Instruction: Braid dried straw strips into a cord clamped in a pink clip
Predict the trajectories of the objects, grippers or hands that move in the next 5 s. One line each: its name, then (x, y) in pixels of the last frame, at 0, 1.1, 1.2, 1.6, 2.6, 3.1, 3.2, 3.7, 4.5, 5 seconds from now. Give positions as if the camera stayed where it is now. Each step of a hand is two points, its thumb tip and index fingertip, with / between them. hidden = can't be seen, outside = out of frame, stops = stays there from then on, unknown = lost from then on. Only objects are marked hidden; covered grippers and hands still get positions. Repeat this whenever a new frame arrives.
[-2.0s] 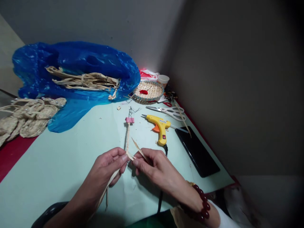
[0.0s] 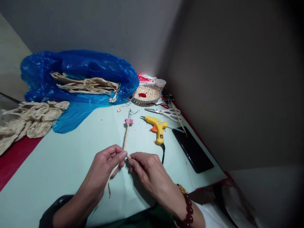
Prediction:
braided straw cord with pink clip: (124, 148) (131, 146) stops
left hand: (129, 151)/(124, 160) (133, 152)/(132, 159) (133, 154)/(133, 158) (132, 154)/(132, 158) (128, 156)/(125, 163) unknown
right hand: (134, 159)/(132, 171) (137, 155)/(132, 161) (137, 155)/(133, 160) (135, 155)/(133, 165) (136, 157)/(134, 165) (135, 157)/(130, 165) (135, 155)/(129, 164) (136, 156)/(132, 165) (138, 155)/(139, 165) (136, 156)/(137, 165)

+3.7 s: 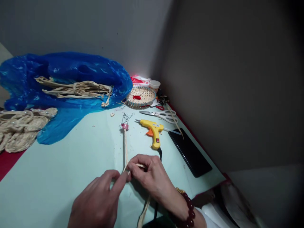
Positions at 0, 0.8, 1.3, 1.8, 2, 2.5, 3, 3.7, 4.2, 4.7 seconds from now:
braided straw cord with pink clip: (126, 157) (127, 156) (126, 156) (126, 158) (127, 158) (123, 161) (120, 158) (122, 159) (120, 159) (123, 160)
left hand: (110, 189)/(126, 175) (132, 161)/(127, 168) (132, 161)/(126, 165) (132, 162)/(126, 166) (131, 162)/(126, 165) (129, 162)/(124, 162) (127, 164)/(122, 164) (121, 167)/(119, 167) (123, 189)/(131, 179) (120, 184)/(123, 180)
right hand: (131, 165)/(127, 176) (133, 164)/(134, 175) (131, 166)/(133, 175) (133, 174)/(131, 181) (129, 182)/(121, 187) (121, 194)/(122, 171) (119, 166)/(122, 170) (123, 167)/(124, 173) (122, 169)/(122, 173) (125, 169)/(126, 171)

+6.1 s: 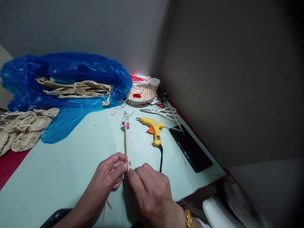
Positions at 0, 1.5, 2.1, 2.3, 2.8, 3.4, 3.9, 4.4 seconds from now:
left hand: (132, 160)/(128, 166) (129, 175)/(128, 190) (130, 174)/(128, 191) (125, 171)/(123, 183) (125, 167)/(125, 175) (133, 171)/(123, 168) (131, 166)/(128, 168) (136, 162)/(128, 169)
right hand: (135, 177)/(131, 185) (128, 165)/(126, 172) (127, 164)/(126, 168) (128, 164)/(127, 170) (128, 164)/(128, 170) (128, 165)/(126, 168) (128, 166)/(127, 167) (136, 167)/(135, 155)

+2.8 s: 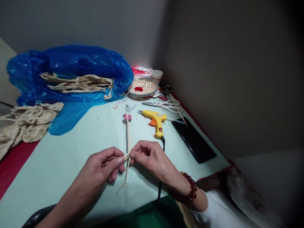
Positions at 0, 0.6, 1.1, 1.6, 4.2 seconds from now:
long dried straw strip: (179, 111) (179, 111) (179, 111) (179, 111) (156, 138)
left hand: (127, 157)/(127, 164) (135, 161)/(125, 158) (133, 155)/(131, 158) (138, 152)/(130, 159) (133, 150)/(128, 160)
right hand: (130, 154)/(130, 159) (130, 154)/(128, 157) (130, 155)/(129, 157) (138, 156)/(137, 145) (151, 130)/(156, 133)

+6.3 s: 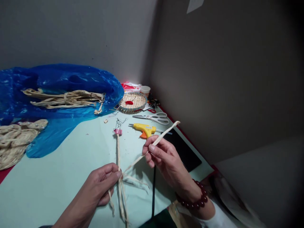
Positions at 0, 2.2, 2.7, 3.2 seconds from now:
braided straw cord with pink clip: (119, 166) (119, 165) (116, 166) (112, 167)
long dried straw strip: (152, 146) (160, 200) (164, 190) (154, 188)
right hand: (150, 145)/(148, 146) (153, 200)/(143, 198) (161, 191)/(149, 190) (200, 197)/(191, 190)

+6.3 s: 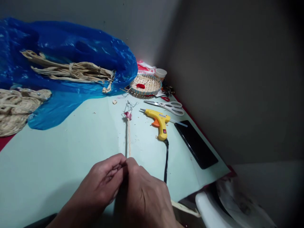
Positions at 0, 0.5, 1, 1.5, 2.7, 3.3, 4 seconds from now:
braided straw cord with pink clip: (130, 149) (127, 157) (125, 157) stops
long dried straw strip: (178, 206) (176, 212) (173, 217) (171, 223) (170, 226) (167, 207) (151, 213)
left hand: (135, 166)/(127, 178) (130, 164)/(127, 175) (128, 167)/(125, 178) (130, 166)/(127, 177) (131, 164)/(125, 176) (128, 168)/(124, 177) (120, 178)/(115, 195)

